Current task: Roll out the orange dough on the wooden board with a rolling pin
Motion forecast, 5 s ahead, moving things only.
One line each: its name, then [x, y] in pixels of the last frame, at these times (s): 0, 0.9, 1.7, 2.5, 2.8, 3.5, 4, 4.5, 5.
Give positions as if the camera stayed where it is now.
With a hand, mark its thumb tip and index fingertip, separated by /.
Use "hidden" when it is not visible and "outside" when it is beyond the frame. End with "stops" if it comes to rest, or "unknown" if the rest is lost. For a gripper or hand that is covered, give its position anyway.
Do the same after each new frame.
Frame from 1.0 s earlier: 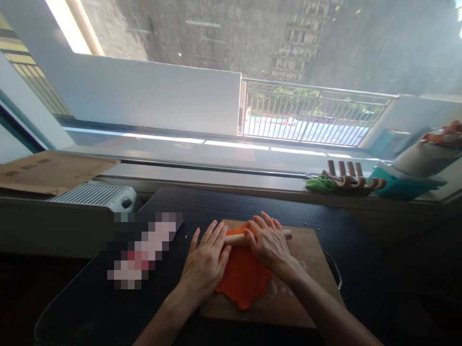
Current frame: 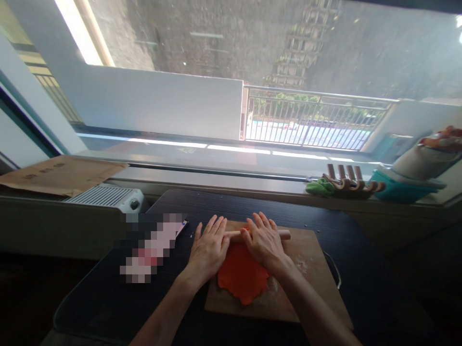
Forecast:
wooden rolling pin: [244, 235] [252, 263] [250, 284] [249, 296] [250, 293] [250, 295] [252, 311] [254, 283] [284, 244]
left hand: [226, 235]/[227, 221] [236, 256]/[233, 236] [231, 296]/[235, 264] [226, 311]/[235, 280] [222, 316]/[233, 284] [219, 321]/[233, 289] [221, 322]/[237, 290] [225, 294]/[236, 263] [234, 235]/[233, 233]
right hand: [244, 230]/[247, 220] [252, 268]/[252, 245] [262, 311]/[261, 272] [271, 316]/[266, 284] [275, 313]/[270, 283] [277, 315]/[272, 283] [275, 323]/[269, 291] [279, 300]/[270, 279] [298, 262]/[296, 250]

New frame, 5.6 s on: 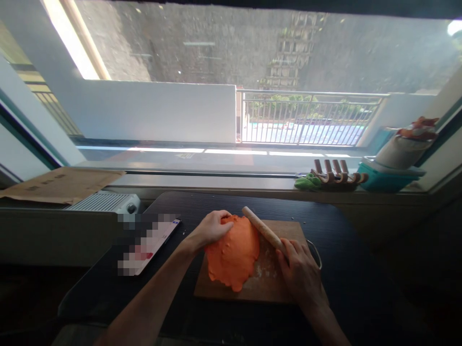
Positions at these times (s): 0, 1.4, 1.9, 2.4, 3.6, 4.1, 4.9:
wooden rolling pin: [269, 235] [268, 233] [270, 235] [242, 246] [245, 237] stops
flat orange dough: [233, 252] [226, 255] [230, 251] [230, 269] stops
left hand: [233, 222]/[234, 221] [218, 278]/[233, 273] [212, 243]/[203, 230] [202, 269]/[199, 247] [206, 262]/[192, 238] [203, 262]/[192, 239] [203, 263]/[195, 242]
right hand: [281, 250]/[279, 241] [280, 251]/[280, 241] [280, 251]/[280, 241] [262, 258]/[256, 250] [237, 221]/[239, 216] [239, 215]/[242, 210] [236, 221]/[238, 216]

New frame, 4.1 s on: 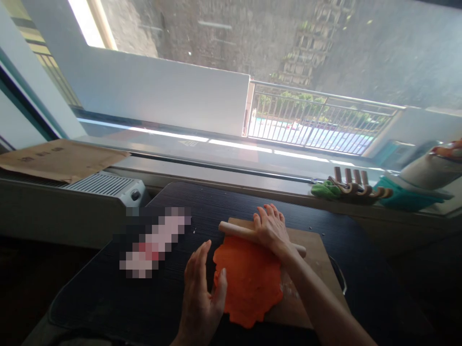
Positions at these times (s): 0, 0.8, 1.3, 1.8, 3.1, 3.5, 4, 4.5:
left hand: [220, 270]/[211, 244] [220, 270]/[213, 246] [220, 271]/[217, 248] [221, 273]/[220, 250] [221, 276]/[226, 255] [206, 255]/[210, 233] [164, 221]/[179, 214] [136, 244]/[155, 230]
right hand: [257, 219]/[258, 213] [254, 224]/[254, 218] [253, 226]/[252, 221] [254, 223]/[255, 217] stops

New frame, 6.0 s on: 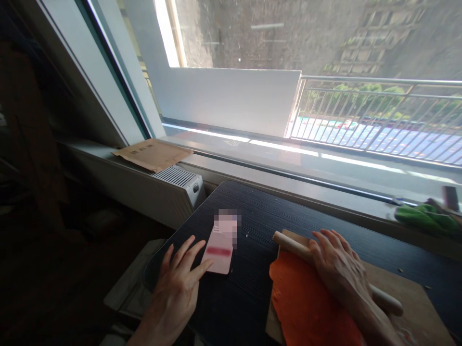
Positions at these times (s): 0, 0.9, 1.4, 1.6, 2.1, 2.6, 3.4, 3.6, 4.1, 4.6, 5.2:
wooden rolling pin: [334, 270] [328, 270] [322, 267] [319, 264] [318, 263] [316, 253] [319, 271] [325, 289] [319, 271] [319, 259] [324, 274]
flat orange dough: [313, 307] [313, 307] [313, 307] [313, 307] [313, 307] [312, 306] outside stops
left hand: [191, 270]/[214, 257] [268, 255]/[274, 238] [270, 252]/[274, 237] [271, 249]/[272, 236] [273, 251]/[272, 232] [278, 259]/[266, 229] [303, 249]/[297, 235] [305, 273]/[298, 250] [308, 259]/[301, 245] [312, 244]/[305, 231] [306, 265]/[301, 246]
right hand: [316, 244]/[314, 235] [314, 252]/[310, 251] [313, 252]/[309, 250] [312, 248]/[307, 247] [312, 253]/[308, 252] [324, 238]/[318, 241] [335, 266]/[327, 254] [339, 295]/[331, 271] [334, 268]/[325, 258] [344, 250]/[336, 251] [347, 286]/[340, 267]

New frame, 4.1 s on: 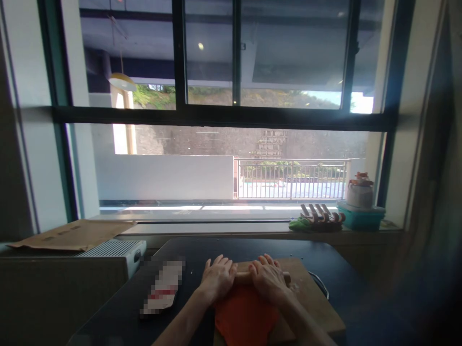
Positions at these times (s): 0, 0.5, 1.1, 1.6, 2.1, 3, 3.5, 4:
wooden rolling pin: [247, 278] [248, 271] [248, 276] [248, 279] [246, 271] [257, 280] [254, 265] [263, 263]
left hand: [235, 267]/[235, 265] [238, 257]/[237, 255] [234, 272]/[234, 265] [234, 284]/[234, 268] [231, 264]/[228, 258] [244, 276]/[242, 261] [243, 254]/[244, 254] [243, 278]/[244, 272]
right hand: [252, 267]/[252, 269] [257, 254]/[258, 261] [257, 272]/[259, 268] [250, 269]/[249, 267] [238, 258]/[240, 261] [268, 279]/[269, 269] [266, 249]/[268, 255] [269, 252]/[271, 260]

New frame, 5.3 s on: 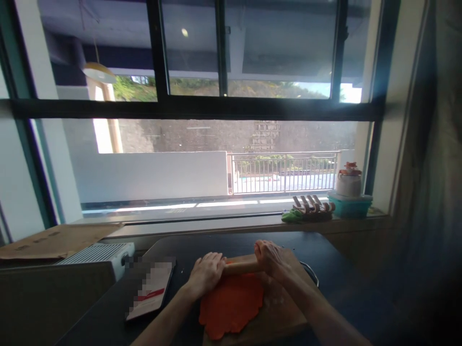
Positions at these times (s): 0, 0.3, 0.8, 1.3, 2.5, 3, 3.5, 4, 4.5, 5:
wooden rolling pin: [243, 262] [242, 260] [240, 259] [241, 262] [241, 259] [241, 259] [241, 260] [241, 257] [242, 261] [239, 253]
left hand: [224, 256]/[224, 253] [226, 252]/[225, 250] [226, 252]/[228, 252] [227, 256]/[227, 259] [229, 252]/[229, 253] [229, 248]/[226, 248] [229, 253]/[225, 248] [229, 247]/[226, 244] [230, 249]/[226, 247] [220, 239]/[222, 242]
right hand: [256, 245]/[256, 250] [253, 244]/[255, 245] [252, 241]/[254, 246] [251, 250]/[255, 256] [252, 243]/[255, 248] [251, 241]/[254, 247] [253, 249]/[255, 253] [251, 239]/[255, 245] [253, 245]/[257, 251] [255, 234]/[256, 241]

